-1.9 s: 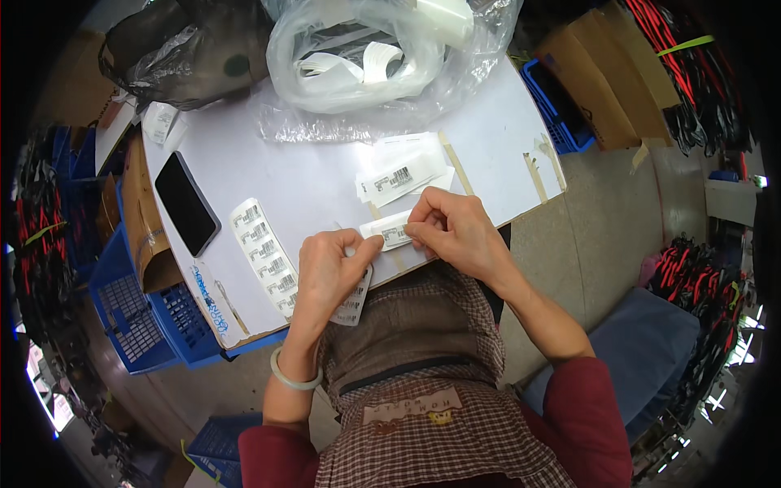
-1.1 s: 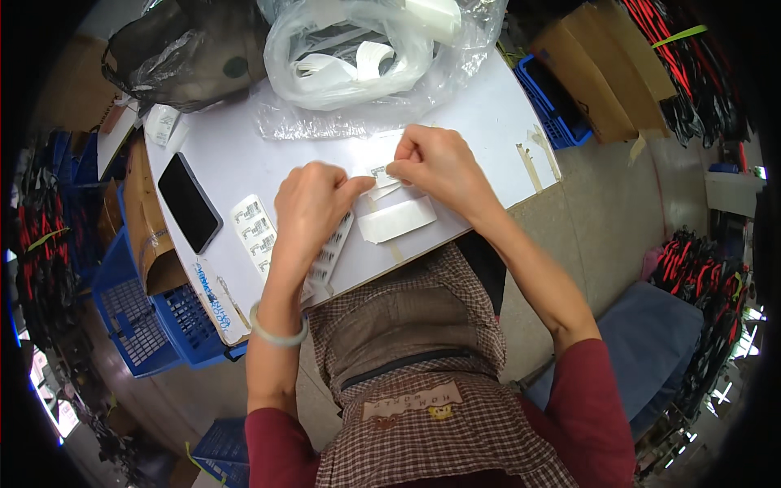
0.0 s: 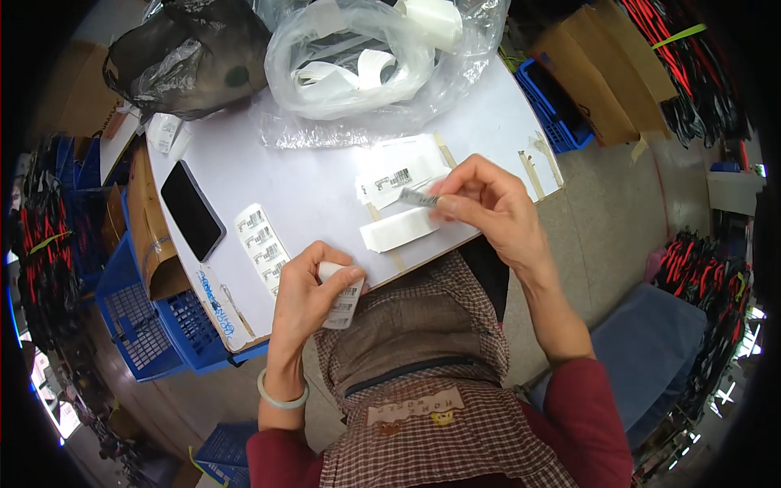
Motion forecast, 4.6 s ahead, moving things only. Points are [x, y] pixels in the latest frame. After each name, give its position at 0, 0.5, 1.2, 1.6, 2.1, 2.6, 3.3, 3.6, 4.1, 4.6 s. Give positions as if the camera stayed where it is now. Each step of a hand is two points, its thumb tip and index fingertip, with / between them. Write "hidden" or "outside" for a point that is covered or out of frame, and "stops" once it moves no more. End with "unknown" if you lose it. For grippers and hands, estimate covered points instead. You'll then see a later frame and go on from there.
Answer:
barcode sticker backing strip: [344, 296] [359, 294] [359, 297] [350, 239] [360, 265] [344, 297] [364, 288] [362, 287] [345, 264] [346, 228]
white tag: [400, 228] [392, 233] [392, 231] [390, 183] [400, 176] [400, 176] [400, 176] [400, 176] [400, 176] hidden
white tag: hidden hidden hidden [402, 229] [402, 229] [402, 229] [392, 232] [392, 232] [404, 200] [397, 176]
barcode sticker: [419, 198] [396, 235] [398, 233] [398, 209] [398, 176] [398, 176] [398, 176] [398, 176] [398, 176] hidden
barcode sticker: hidden hidden hidden hidden [357, 233] [424, 202] [397, 234] [397, 234] [402, 199] [394, 176]
left hand: [358, 269]/[355, 264] [376, 244]/[368, 261] [385, 237]/[370, 262] [379, 185]/[355, 205] [373, 247]/[373, 201] [360, 273]/[357, 267] [377, 244]/[367, 261] [376, 244]/[368, 264] [371, 213]/[358, 238] [377, 189]/[356, 204]
right hand: [442, 203]/[445, 200] [411, 228]/[419, 226] [410, 220]/[417, 222] [398, 170]/[413, 165] [381, 243]/[382, 222] [445, 205]/[449, 204] [413, 226]/[423, 223] [415, 224]/[422, 222] [419, 198]/[426, 197] [396, 175]/[419, 169]

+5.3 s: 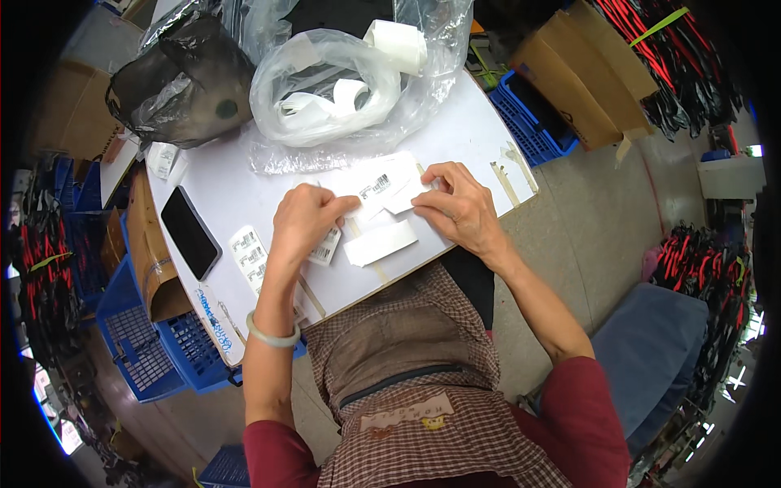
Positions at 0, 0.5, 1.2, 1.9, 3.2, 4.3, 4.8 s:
barcode sticker backing strip: [326, 246] [305, 298] [332, 321] [337, 319] [308, 284] [337, 305] [351, 339]
white tag: [379, 185] [378, 187] [376, 192] [356, 194] stops
white tag: [381, 243] [374, 247] [384, 246] [384, 246] [364, 258] [353, 262] [360, 256]
barcode sticker: [375, 187] [376, 188] [375, 194] [356, 194] stops
left hand: [353, 204]/[338, 223] [310, 267]/[318, 280] [340, 292]/[349, 301] [337, 296]/[348, 292] [363, 286]/[344, 279] [347, 292]/[346, 284] [354, 332]/[349, 309]
right hand: [423, 210]/[423, 203] [398, 250]/[402, 244] [400, 191]/[393, 182] [375, 206]/[355, 180] [400, 268]/[364, 230] [383, 279]/[356, 253] [369, 324]/[362, 309]

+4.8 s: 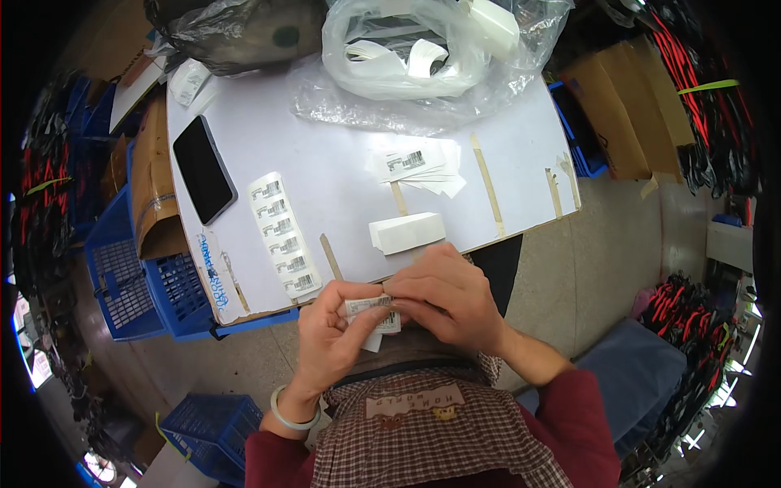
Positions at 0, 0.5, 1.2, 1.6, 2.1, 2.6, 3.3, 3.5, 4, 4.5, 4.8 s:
barcode sticker backing strip: [376, 321] [363, 279] [370, 278] [372, 280] [361, 211] [380, 262] [328, 231] [329, 231] [328, 225] [349, 143] [455, 63]
white tag: [409, 232] [409, 232] [399, 234] [399, 232] [402, 167] [409, 166] [409, 166] [409, 166] [409, 166] hidden hidden
white tag: hidden hidden hidden hidden [411, 233] [411, 233] [400, 233] [398, 233] [397, 233] [410, 165] [412, 162]
barcode sticker: [369, 305] [412, 244] [400, 240] [402, 238] [404, 202] [406, 166] [406, 166] [406, 166] [406, 166] hidden hidden
barcode sticker: hidden hidden hidden hidden hidden [366, 255] [402, 238] [400, 239] [400, 234] [405, 190] [409, 162]
left hand: [379, 313]/[377, 286] [376, 259]/[378, 260] [380, 245]/[373, 258] [390, 232]/[372, 252] [386, 171]/[371, 190] [372, 256]/[370, 251] [384, 245]/[373, 261] [383, 245]/[374, 262] [386, 230]/[369, 258] [389, 172]/[367, 187] [432, 220]/[443, 190]
right hand: [398, 308]/[397, 291] [429, 241]/[436, 240] [414, 236]/[424, 239] [415, 229]/[423, 230] [410, 172]/[433, 161] [398, 245]/[405, 233] [418, 229]/[426, 229] [415, 230]/[424, 229] [418, 226]/[423, 224] [415, 161]/[447, 158] [491, 71]/[473, 57]

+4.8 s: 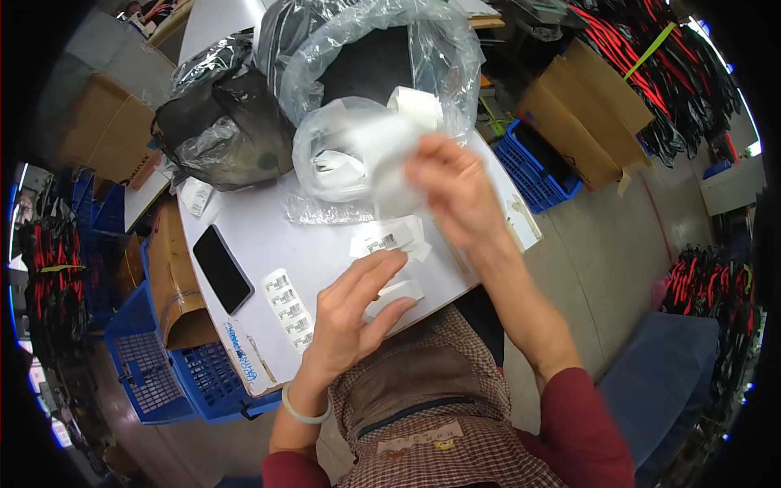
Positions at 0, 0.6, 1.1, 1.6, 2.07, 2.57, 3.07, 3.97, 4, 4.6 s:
barcode sticker backing strip: [289, 309] [296, 316] [303, 341] [370, 368] [380, 361] [388, 367] [389, 362] [359, 361] stops
barcode sticker: hidden hidden hidden [378, 341] [386, 350] [395, 352] [398, 332] [396, 304] stops
left hand: [400, 285]/[402, 261] [297, 312]/[282, 315] [317, 341]/[308, 326] [380, 352]/[381, 347] [388, 360]/[383, 358] [394, 361]/[391, 344] [392, 350]/[389, 341] [381, 311]/[377, 324] [381, 311]/[377, 324] [384, 305]/[374, 325]
right hand: [413, 164]/[402, 154] [467, 125]/[474, 111] [344, 359]/[349, 350] [385, 331]/[389, 329] [390, 341]/[394, 346] [391, 348]/[397, 352] [419, 334]/[421, 323] [409, 296]/[414, 295] stops

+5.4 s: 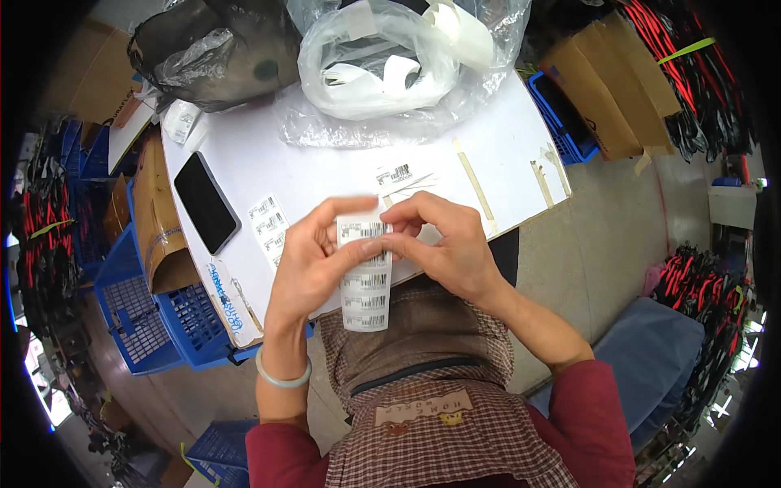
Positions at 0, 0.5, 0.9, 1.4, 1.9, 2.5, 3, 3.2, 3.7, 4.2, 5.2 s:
barcode sticker backing strip: [365, 273] [338, 316] [351, 312] [366, 309] [348, 227] [369, 288] [347, 309] [360, 301] [359, 301] [346, 252] [336, 296]
white tag: hidden [397, 242] [397, 242] [395, 241] [393, 173] [400, 174] [400, 174] [400, 174] [400, 174] hidden hidden
white tag: hidden hidden hidden hidden [400, 239] [400, 239] [400, 239] [396, 243] [395, 242] [393, 175] [397, 168]
barcode sticker: [362, 229] [409, 232] [402, 247] [402, 244] [390, 173] [398, 174] [398, 174] [398, 174] [398, 174] hidden hidden
barcode sticker: [370, 256] hidden hidden hidden hidden [364, 250] [411, 241] [403, 247] [401, 245] [392, 175] [396, 167]
barcode sticker: [366, 281] hidden hidden hidden hidden [374, 275] hidden hidden hidden hidden [415, 216]
left hand: [376, 239]/[378, 212] [355, 283]/[356, 274] [365, 258]/[368, 263] [392, 247]/[374, 268] [376, 186]/[354, 203] [373, 253]/[374, 252] [360, 268]/[364, 272] [381, 252]/[371, 268] [383, 251]/[372, 267] [372, 196]/[349, 216] [350, 275]/[347, 270]
right hand: [387, 240]/[389, 222] [432, 227]/[437, 226] [418, 239]/[426, 238] [416, 235]/[426, 232] [408, 164]/[430, 155] [393, 256]/[396, 241] [430, 240]/[434, 236] [417, 240]/[424, 241] [413, 238]/[421, 236] [407, 170]/[416, 164] [437, 219]/[443, 214]

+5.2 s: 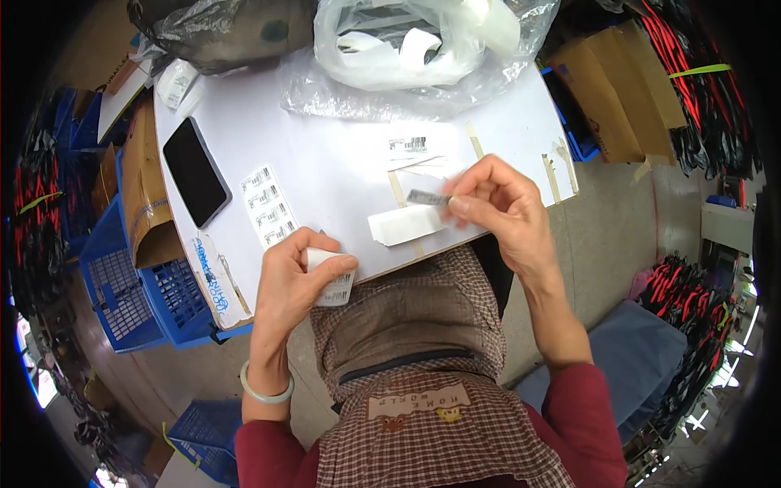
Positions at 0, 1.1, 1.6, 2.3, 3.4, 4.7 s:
barcode sticker backing strip: [332, 278] [371, 282] [352, 198] [340, 261] [372, 272] [373, 199]
white tag: [405, 223] [400, 224] [399, 148] [409, 151] [414, 150] hidden
white tag: hidden hidden [408, 223] [408, 223] [399, 224] [414, 151]
barcode sticker: [428, 198] [407, 228] [396, 147] [407, 149] [412, 150] hidden
barcode sticker: hidden hidden hidden [340, 255] [405, 232] [413, 151]
left hand: [348, 256]/[345, 250] [396, 232]/[374, 249] [380, 155]/[359, 175] [347, 217]/[364, 218] [382, 236]/[375, 250] [394, 161]/[383, 178]
right hand: [451, 204]/[457, 199] [425, 218]/[434, 221] [407, 139]/[434, 138] [414, 157]/[436, 149] [419, 226]/[427, 229] [414, 181]/[437, 168]

